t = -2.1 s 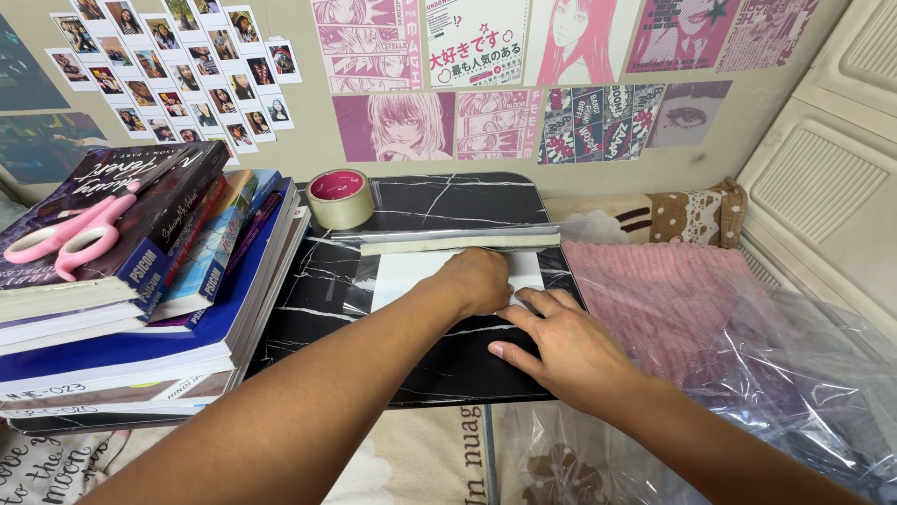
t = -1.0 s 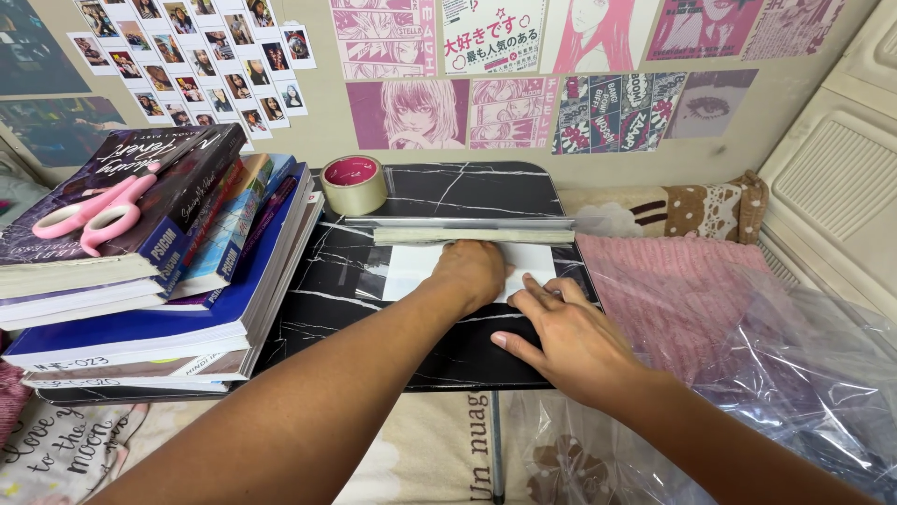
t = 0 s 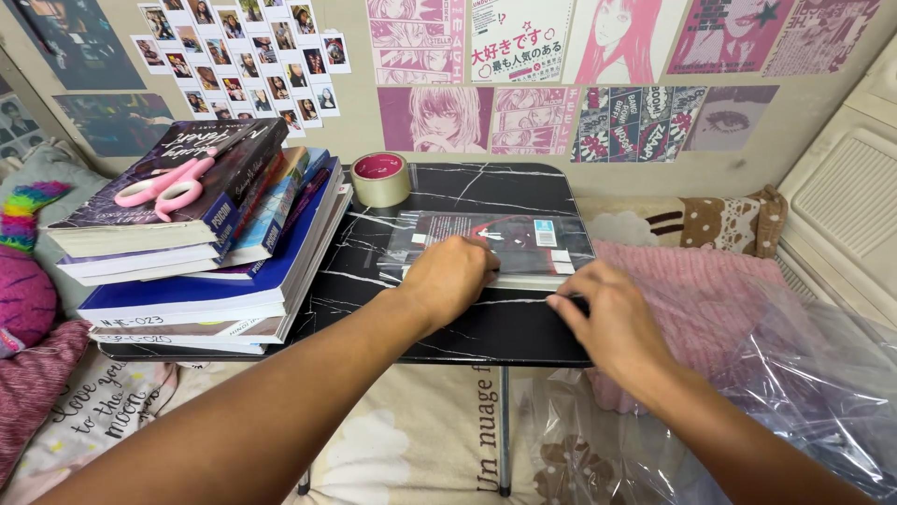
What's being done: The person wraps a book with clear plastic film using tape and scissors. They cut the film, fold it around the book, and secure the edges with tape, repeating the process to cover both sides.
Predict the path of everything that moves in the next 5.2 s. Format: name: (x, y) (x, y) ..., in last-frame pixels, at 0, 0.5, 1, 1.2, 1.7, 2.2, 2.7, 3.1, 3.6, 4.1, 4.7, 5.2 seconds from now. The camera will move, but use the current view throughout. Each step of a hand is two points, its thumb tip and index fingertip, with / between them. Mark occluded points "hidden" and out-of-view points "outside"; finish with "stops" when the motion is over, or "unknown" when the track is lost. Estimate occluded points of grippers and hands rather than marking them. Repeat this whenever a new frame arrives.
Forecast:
red and grey paperback in clear plastic film: (486, 248) (489, 248) (490, 248) (492, 249) (518, 178) (472, 133) (457, 263) (471, 263) (481, 259) (489, 267) stops
left hand: (490, 276)/(490, 273) (487, 283)/(487, 280) (489, 285)/(491, 282) (494, 285)/(491, 283) (486, 211)/(490, 195) (480, 144)/(487, 157) (471, 258)/(483, 265) (459, 284)/(479, 277) (468, 283)/(491, 283) (485, 316)/(496, 299) (493, 324)/(508, 317) (492, 315)/(506, 303)
right hand: (555, 303)/(565, 295) (576, 290)/(580, 263) (591, 269)/(620, 287) (589, 268)/(600, 273) (616, 164)/(595, 173) (508, 209)/(521, 168) (494, 296)/(491, 261) (493, 295)/(496, 277) (504, 255)/(477, 230) (516, 272)/(505, 250) (526, 285)/(511, 257) (511, 281)/(501, 253)

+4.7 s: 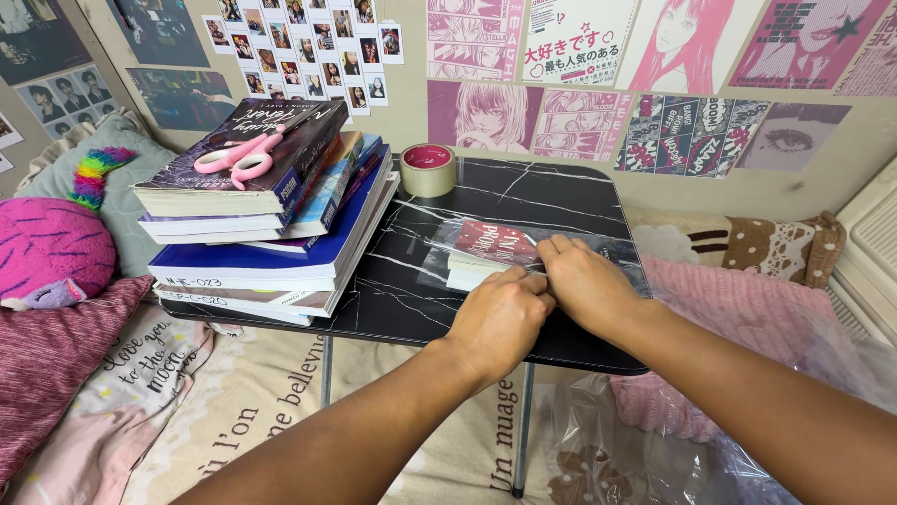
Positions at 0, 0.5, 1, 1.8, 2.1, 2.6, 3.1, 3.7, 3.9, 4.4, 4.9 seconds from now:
red and grey paperback in clear plastic film: (526, 260) (527, 261) (527, 248) (537, 235) (533, 248) (538, 256) (536, 262) stops
left hand: (527, 319)/(542, 314) (527, 311)/(542, 300) (536, 293)/(529, 295) (535, 301)/(538, 288) (536, 300)/(539, 286) (535, 304)/(536, 290) (523, 309)/(515, 296) (519, 298)/(497, 289) stops
right hand: (560, 286)/(548, 257) (547, 280)/(539, 252) (555, 231)/(566, 201) (560, 207)/(570, 168) (568, 258)/(579, 218) (539, 335)/(540, 316) (532, 334)/(541, 317) (530, 338)/(530, 308) (559, 293)/(557, 278) (551, 310)/(559, 288) (549, 308)/(559, 302)

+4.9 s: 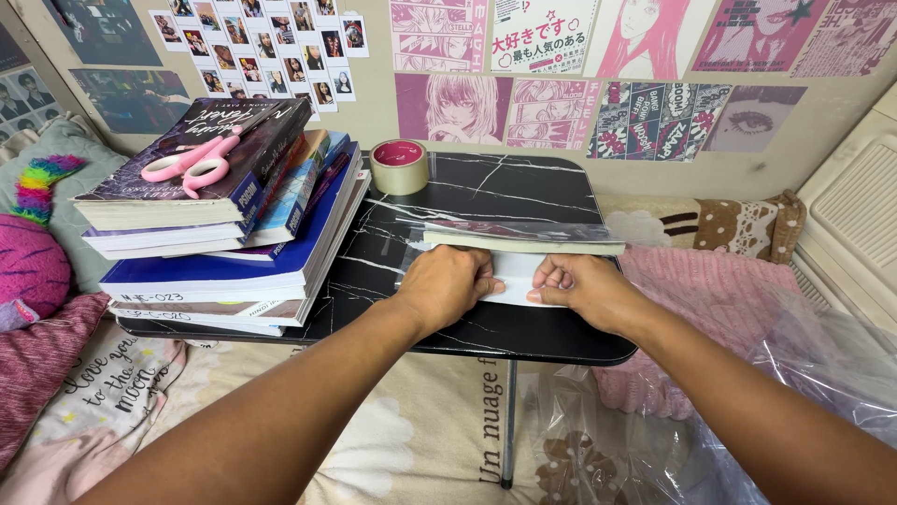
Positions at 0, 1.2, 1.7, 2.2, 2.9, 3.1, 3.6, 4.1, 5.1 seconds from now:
left hand: (503, 288)/(478, 289) (431, 294)/(420, 288) (419, 285)/(362, 213) (427, 301)/(461, 270) (539, 277)/(531, 229) (529, 264)/(511, 231) (489, 243)/(462, 212) (490, 243)/(463, 212) (326, 103)/(323, 105)
right hand: (531, 299)/(541, 292) (594, 298)/(604, 274) (611, 302)/(625, 232) (615, 306)/(605, 287) (553, 285)/(543, 255) (558, 287)/(550, 260) (549, 256)/(539, 218) (506, 244)/(524, 212) (477, 194)/(491, 181)

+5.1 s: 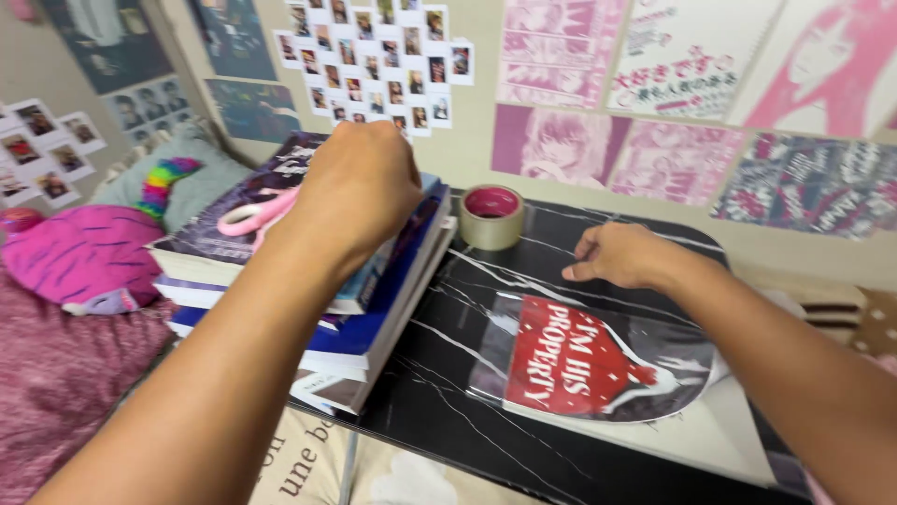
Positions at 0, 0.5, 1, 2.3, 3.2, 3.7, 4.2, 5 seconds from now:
pink-handled scissors: (283, 205) (310, 200) (323, 208) (547, 305) (578, 232) (600, 231) (613, 243) (625, 209)
roll of clear tape with magenta core: (491, 216) (491, 216) (481, 220) (634, 347) (629, 363) (627, 363) (630, 362) (647, 377)
left hand: (403, 179)/(400, 179) (271, 211)/(260, 208) (273, 241)/(233, 234) (576, 409)/(567, 416) (595, 320)/(573, 291) (582, 314)/(557, 279) (591, 319)/(568, 286) (610, 298)/(592, 276)
right hand: (563, 279)/(580, 260) (542, 302)/(567, 294) (477, 231)/(476, 198) (663, 357)/(695, 330) (649, 364)/(668, 325) (621, 356)/(614, 305) (617, 349)/(619, 317) (624, 359)/(615, 326)

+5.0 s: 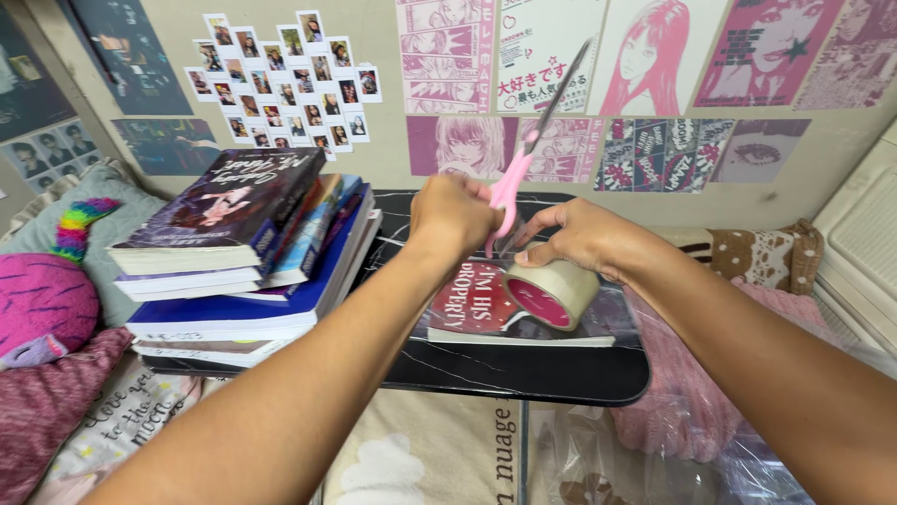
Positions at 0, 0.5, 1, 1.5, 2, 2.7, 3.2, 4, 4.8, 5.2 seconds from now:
pink-handled scissors: (517, 168) (492, 172) (487, 184) (483, 182) (437, 338) (467, 316) (466, 319) (461, 322) (442, 317) (415, 282)
roll of clear tape with magenta core: (551, 290) (543, 279) (546, 285) (549, 286) (549, 287) (546, 289) (548, 288) (548, 285) (551, 286) (541, 222)
small strip of clear tape: hidden hidden hidden hidden hidden hidden hidden hidden (483, 213) (485, 145)
left hand: (504, 224)/(491, 211) (480, 227)/(468, 211) (476, 237)/(457, 218) (471, 239)/(444, 223) (434, 399)/(402, 395) (469, 370)/(433, 377) (458, 361)/(436, 370) (441, 363)/(431, 372) (431, 363)/(413, 367) (416, 328)/(406, 334)
right hand: (523, 268)/(516, 249) (519, 261)/(507, 204) (518, 273)/(493, 239) (513, 278)/(485, 239) (518, 267)/(492, 227) (517, 266)/(490, 230) (519, 265)/(490, 230) (519, 267)/(490, 231) (523, 260)/(494, 208) (512, 200)/(495, 146)

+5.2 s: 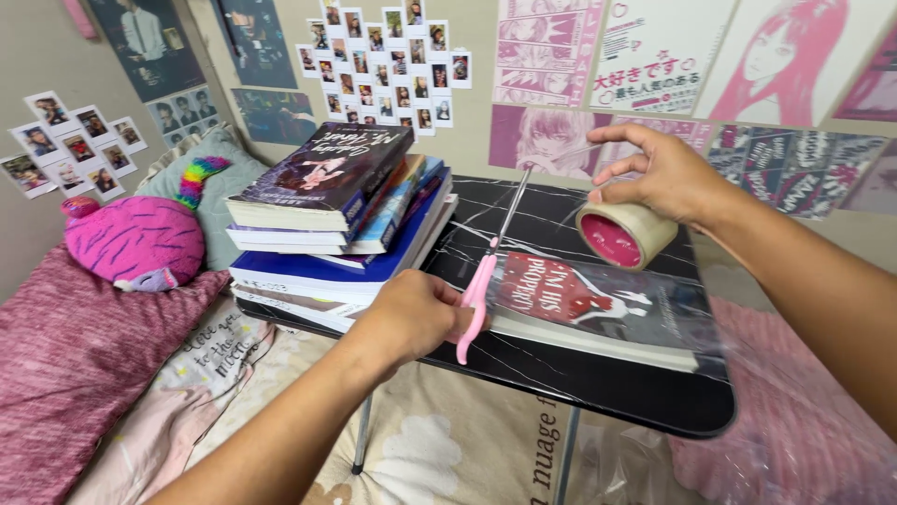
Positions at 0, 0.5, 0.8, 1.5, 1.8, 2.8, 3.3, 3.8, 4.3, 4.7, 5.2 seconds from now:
pink-handled scissors: (485, 269) (480, 228) (475, 212) (504, 204) (568, 229) (679, 256) (683, 247) (673, 246) (666, 250) (665, 255) (642, 259)
roll of clear tape with magenta core: (625, 229) (555, 187) (544, 172) (532, 190) stops
small strip of clear tape: (577, 140) (500, 143) (481, 170) (555, 116) (612, 127) (712, 141) (712, 143) (700, 140) (690, 143) (686, 150) (662, 148)
left hand: (479, 315)/(468, 319) (478, 271)/(458, 277) (480, 250)/(463, 259) (512, 248)/(497, 254) (572, 286)/(565, 294) (686, 318)/(655, 333) (687, 312)/(655, 323) (680, 312)/(652, 321) (668, 314)/(647, 319) (658, 317)/(651, 327) (637, 325)/(618, 333)
right hand: (598, 201)/(588, 143) (526, 181)/(506, 136) (507, 201)/(482, 166) (570, 119)/(583, 106) (639, 136)/(666, 107) (723, 164)/(778, 117) (724, 167)/(781, 120) (714, 166)/(768, 125) (708, 172)/(756, 130) (701, 175)/(753, 134) (738, 164)/(774, 145)

